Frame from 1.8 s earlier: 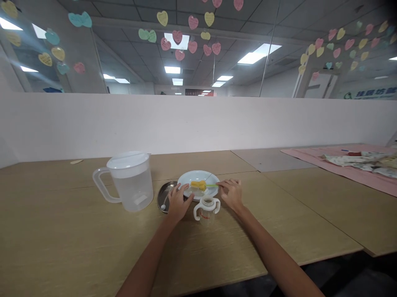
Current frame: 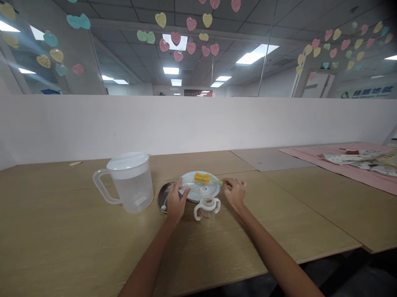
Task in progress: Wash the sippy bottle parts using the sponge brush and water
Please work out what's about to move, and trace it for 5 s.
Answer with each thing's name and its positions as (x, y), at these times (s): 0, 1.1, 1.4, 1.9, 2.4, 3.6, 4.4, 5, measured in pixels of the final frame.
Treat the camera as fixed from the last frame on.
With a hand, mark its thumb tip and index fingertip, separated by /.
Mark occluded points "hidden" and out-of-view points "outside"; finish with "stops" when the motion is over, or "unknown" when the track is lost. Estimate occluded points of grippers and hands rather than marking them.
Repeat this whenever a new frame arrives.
yellow sponge brush with green handle: (210, 179) (208, 182) (207, 184) (207, 182) (203, 185) (216, 173) (212, 180) (206, 186)
clear plastic bottle cap: (185, 186) (190, 185) (193, 184) (193, 184) (191, 185) (172, 189) (172, 184) (172, 184)
left hand: (187, 188)/(183, 179) (191, 191)/(187, 179) (191, 192)/(188, 180) (192, 191)/(188, 179) (191, 191)/(187, 179) (175, 195)/(168, 186) (191, 195)/(194, 192) (196, 195)/(197, 195)
right hand: (226, 182)/(222, 182) (219, 183)/(219, 184) (217, 185)/(216, 185) (216, 185)/(215, 185) (215, 186)/(214, 185) (225, 180)/(226, 181) (223, 183)/(222, 184) (217, 186)/(216, 187)

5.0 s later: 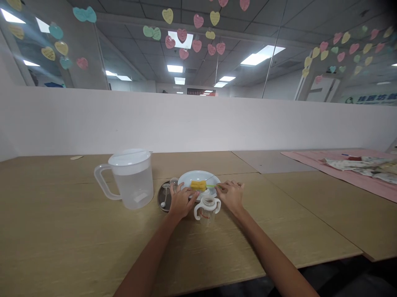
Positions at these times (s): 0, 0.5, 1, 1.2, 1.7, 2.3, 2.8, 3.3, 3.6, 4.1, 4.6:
yellow sponge brush with green handle: (207, 186) (210, 179) (207, 183) (206, 184) (208, 184) (211, 183) (212, 183) (209, 188) (213, 176) (211, 178) (213, 175)
left hand: (197, 194)/(197, 194) (195, 192)/(197, 192) (186, 187)/(186, 185) (185, 186)/(184, 183) (182, 185)/(179, 184) (181, 185)/(178, 184) (182, 185)/(176, 182) (184, 185)/(178, 184) stops
right hand: (217, 186)/(217, 187) (223, 183)/(221, 184) (218, 185)/(217, 185) (218, 185)/(215, 185) (218, 186)/(216, 186) (217, 186)/(214, 186) (216, 187)/(214, 187) (215, 188)/(214, 188) (222, 181)/(222, 181) stops

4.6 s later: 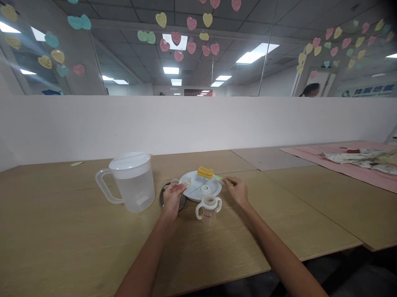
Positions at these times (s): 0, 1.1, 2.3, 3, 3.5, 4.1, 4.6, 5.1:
yellow sponge brush with green handle: (213, 175) (211, 179) (207, 181) (218, 176) (220, 174) (214, 178) (220, 182) (207, 190)
white screw collar ring: (205, 189) (205, 189) (205, 189) (205, 189) (205, 189) (205, 189) (205, 189) (193, 191)
clear silicone nipple: (188, 182) (189, 183) (187, 186) (174, 191) hidden hidden hidden hidden
left hand: (186, 186)/(181, 187) (186, 186)/(179, 189) (183, 186)/(183, 184) (175, 201)/(180, 197) (178, 201)/(180, 200) (174, 195)/(176, 196) (178, 191)/(179, 197) (191, 193)/(192, 187)
right hand: (223, 180)/(222, 180) (222, 183)/(221, 182) (218, 184)/(217, 183) (225, 181)/(223, 184) (226, 179)/(224, 183) (226, 182)/(225, 182) (230, 182)/(229, 184) (218, 187)/(216, 189)

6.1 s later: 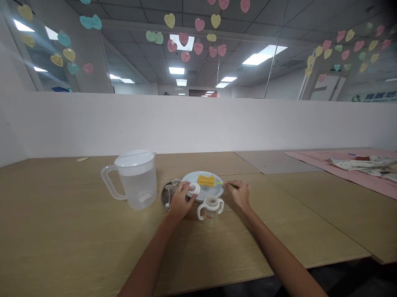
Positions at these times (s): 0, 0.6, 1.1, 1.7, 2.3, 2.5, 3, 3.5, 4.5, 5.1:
white screw collar ring: (194, 189) (195, 187) (197, 189) (197, 189) (194, 186) (194, 186) (195, 186) (193, 183) (193, 188) (187, 182)
left hand: (195, 194)/(193, 192) (197, 192)/(194, 180) (199, 194)/(197, 181) (199, 194)/(197, 180) (196, 191)/(193, 178) (196, 192)/(194, 179) (198, 193)/(195, 179) (194, 189)/(189, 177) (194, 193)/(189, 178) (188, 186)/(185, 179)

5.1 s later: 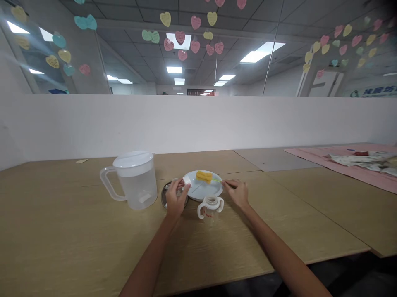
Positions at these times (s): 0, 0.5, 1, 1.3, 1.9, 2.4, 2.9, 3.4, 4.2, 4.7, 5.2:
yellow sponge brush with green handle: (212, 178) (214, 177) (215, 176) (219, 171) (223, 168) (216, 182) (204, 193) (205, 191) (210, 186) (219, 172) (226, 174)
clear sippy bottle with white handles: (210, 210) (210, 210) (210, 210) (210, 210) (208, 204) (185, 189) (191, 192) (191, 192) (185, 188) (175, 185) (180, 188)
white screw collar ring: (187, 181) (176, 191) (179, 194) stops
left hand: (187, 185)/(184, 179) (178, 192)/(176, 184) (180, 194)/(176, 183) (206, 203)/(204, 190) (215, 208)/(206, 190) (193, 190)/(184, 179) (197, 195)/(197, 184) (197, 195)/(199, 183) (196, 192)/(193, 179) (182, 188)/(187, 178) (187, 185)/(173, 175)
right hand: (223, 183)/(222, 183) (225, 182)/(224, 182) (226, 181)/(225, 182) (232, 181)/(229, 179) (235, 179)/(231, 176) (227, 185)/(226, 189) (213, 194)/(214, 191) (213, 193)/(213, 191) (222, 189)/(225, 188) (230, 180)/(232, 181) (237, 188)/(234, 185)

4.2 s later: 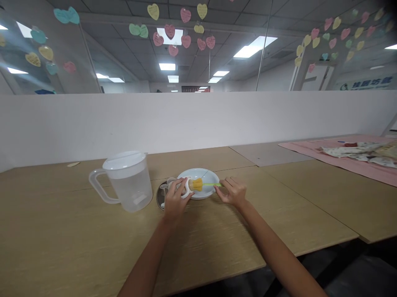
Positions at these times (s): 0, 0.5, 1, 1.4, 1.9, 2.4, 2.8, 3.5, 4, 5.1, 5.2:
yellow sponge brush with green handle: (203, 185) (211, 170) (221, 172) (223, 190) stops
clear sippy bottle with white handles: (180, 188) (169, 186) (174, 188) (207, 207) stops
weighted sippy straw: (164, 197) (164, 197) (164, 197) (164, 197) (162, 194) (160, 192) (163, 185) (184, 195) (183, 194) (180, 192) (180, 191)
thin wire straw brush: (203, 176) (203, 176) (203, 176) (203, 176) (203, 176) (194, 183) (200, 168) (185, 158) (181, 180) hidden hidden
left hand: (191, 191)/(188, 179) (177, 187)/(181, 178) (181, 185)/(166, 175) (211, 210)/(202, 187) (170, 187)/(170, 182) (167, 193)/(167, 196) (164, 187)/(166, 184) (190, 192)/(192, 190) (187, 190)/(190, 191) (186, 187)/(189, 189) (185, 187)/(188, 189)
right hand: (217, 187)/(220, 186) (224, 177)/(227, 178) (232, 185)/(230, 182) (227, 192)/(226, 194) (226, 180)/(225, 179) (200, 187)/(195, 189) (203, 168)/(197, 167) (191, 175)/(187, 175) (189, 184)/(188, 184) (185, 185)/(179, 181) (182, 185)/(180, 184)

